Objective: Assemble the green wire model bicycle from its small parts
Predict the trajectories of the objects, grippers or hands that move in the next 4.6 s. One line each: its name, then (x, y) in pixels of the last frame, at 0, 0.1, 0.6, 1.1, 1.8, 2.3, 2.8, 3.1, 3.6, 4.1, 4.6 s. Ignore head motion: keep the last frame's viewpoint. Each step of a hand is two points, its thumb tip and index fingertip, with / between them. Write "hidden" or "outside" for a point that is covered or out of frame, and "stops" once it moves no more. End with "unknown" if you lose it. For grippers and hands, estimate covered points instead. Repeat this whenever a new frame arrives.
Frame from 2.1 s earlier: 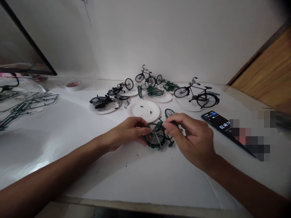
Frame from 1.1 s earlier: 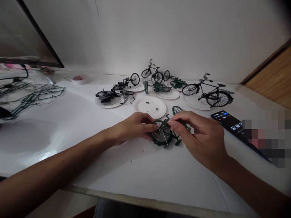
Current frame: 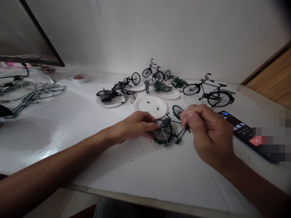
green model bicycle: (171, 127) (171, 127) (173, 106) (182, 103) (163, 120) (144, 150) stops
small black screwdriver: (187, 127) (188, 132) (183, 125) (179, 120) (182, 132) (174, 120) (192, 117) stops
left hand: (162, 125)/(158, 127) (162, 124)/(158, 127) (156, 109)/(153, 107) (157, 108)/(158, 104) (160, 134)/(156, 133) (118, 172)/(130, 163) (167, 135)/(168, 136) (168, 132)/(170, 139) (171, 154)/(172, 161) (173, 157)/(177, 162) (175, 155)/(181, 158)
right hand: (189, 113)/(186, 124) (187, 112)/(188, 127) (185, 107)/(199, 119) (167, 118)/(166, 111) (173, 120)/(186, 131) (157, 121)/(173, 130) (180, 115)/(193, 126) (181, 116)/(192, 126) (181, 118)/(194, 128) (183, 117)/(196, 128) (184, 117)/(197, 127)

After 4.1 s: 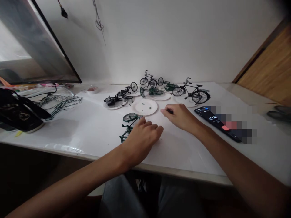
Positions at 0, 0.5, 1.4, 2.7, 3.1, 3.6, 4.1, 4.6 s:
small black screwdriver: (169, 110) (170, 110) (170, 111) (173, 109) (172, 109) (172, 107) (173, 105) (174, 105)
left hand: (154, 136)/(157, 139) (155, 135)/(160, 138) (156, 125)/(160, 128) (141, 103)/(142, 104) (144, 104)/(146, 106) (159, 109)/(163, 101) (157, 105)/(160, 87) (158, 106)/(160, 85)
right hand: (162, 110)/(172, 117) (163, 110)/(173, 117) (161, 111)/(170, 118) (165, 108)/(165, 111) (164, 110)/(164, 112) (160, 106)/(160, 109) (161, 104)/(162, 107) (163, 104)/(165, 106)

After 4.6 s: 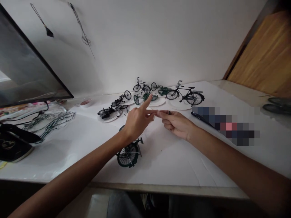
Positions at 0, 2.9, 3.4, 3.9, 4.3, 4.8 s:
green model bicycle: (130, 147) (114, 139) (119, 138) (117, 139) (117, 138) (111, 138)
left hand: (153, 115)/(152, 93) (118, 154)/(125, 153) (114, 152)/(122, 150) (115, 153)/(124, 151) (118, 153)/(125, 149) (118, 152)/(126, 150)
right hand: (157, 113)/(160, 114) (141, 151)/(132, 152) (145, 157)/(150, 158) (141, 155)/(145, 160) (139, 154)/(143, 158) (140, 129)/(137, 133)

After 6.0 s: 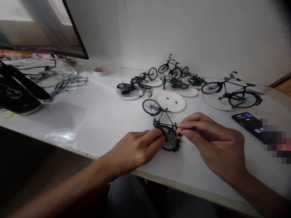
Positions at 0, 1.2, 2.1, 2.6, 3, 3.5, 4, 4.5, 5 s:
small black screwdriver: (190, 129) (180, 134) (181, 136) (186, 130) (184, 131) (178, 135) (176, 134) (177, 134) (179, 136)
right hand: (180, 130)/(179, 130) (181, 132)/(179, 131) (183, 137)/(174, 125) (180, 131)/(178, 125) (179, 133)/(178, 129) (181, 132)/(174, 126) (181, 135)/(172, 122) (181, 134)/(172, 130) (180, 135)/(176, 138)

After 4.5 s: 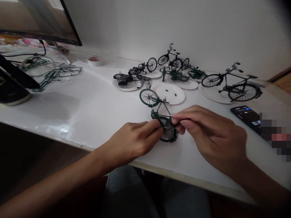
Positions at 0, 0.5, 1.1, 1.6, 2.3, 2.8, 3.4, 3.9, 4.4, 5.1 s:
green model bicycle: (160, 113) (161, 114) (161, 113) (159, 111) (161, 113) (163, 114) (162, 113) (158, 111) (161, 109) (170, 109)
small black screwdriver: (177, 124) (179, 125) (184, 120) (181, 124) (185, 124) (187, 123) (188, 123) (179, 120) (186, 118) hidden
left hand: (152, 135)/(162, 131) (153, 136)/(162, 131) (153, 135)/(162, 130) (153, 135)/(162, 130) (158, 134)/(160, 132) (158, 136)/(162, 132) (159, 134)/(163, 132) (156, 133)/(160, 129) (157, 133)/(161, 130) (146, 94)/(143, 103)
right hand: (181, 123)/(172, 119) (181, 124)/(176, 128) (175, 122)/(175, 117) (173, 124)/(172, 127) (183, 120)/(174, 121) (183, 123)/(175, 124) (184, 121)/(176, 126) (183, 117)/(169, 108) (179, 119)/(177, 120) (223, 94)/(207, 106)

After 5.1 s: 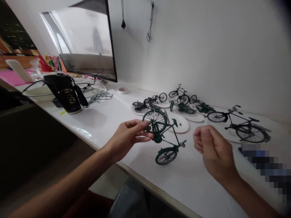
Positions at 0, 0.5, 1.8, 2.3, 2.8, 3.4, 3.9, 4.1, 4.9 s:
green model bicycle: (163, 134) (171, 166) (167, 157) (166, 154) (166, 155) (167, 157) stops
left hand: (149, 123)/(147, 128) (161, 138)/(160, 145) (158, 136)/(154, 140) (157, 135)/(153, 139) (158, 135)/(153, 140) (158, 137)/(154, 142) stops
right hand: (202, 132)/(195, 138) (190, 135)/(174, 147) (181, 127)/(188, 132) (175, 126)/(174, 131) (176, 126)/(173, 131) (182, 126)/(179, 131) (185, 126)/(185, 131) (185, 126)/(185, 131) (180, 126)/(183, 131)

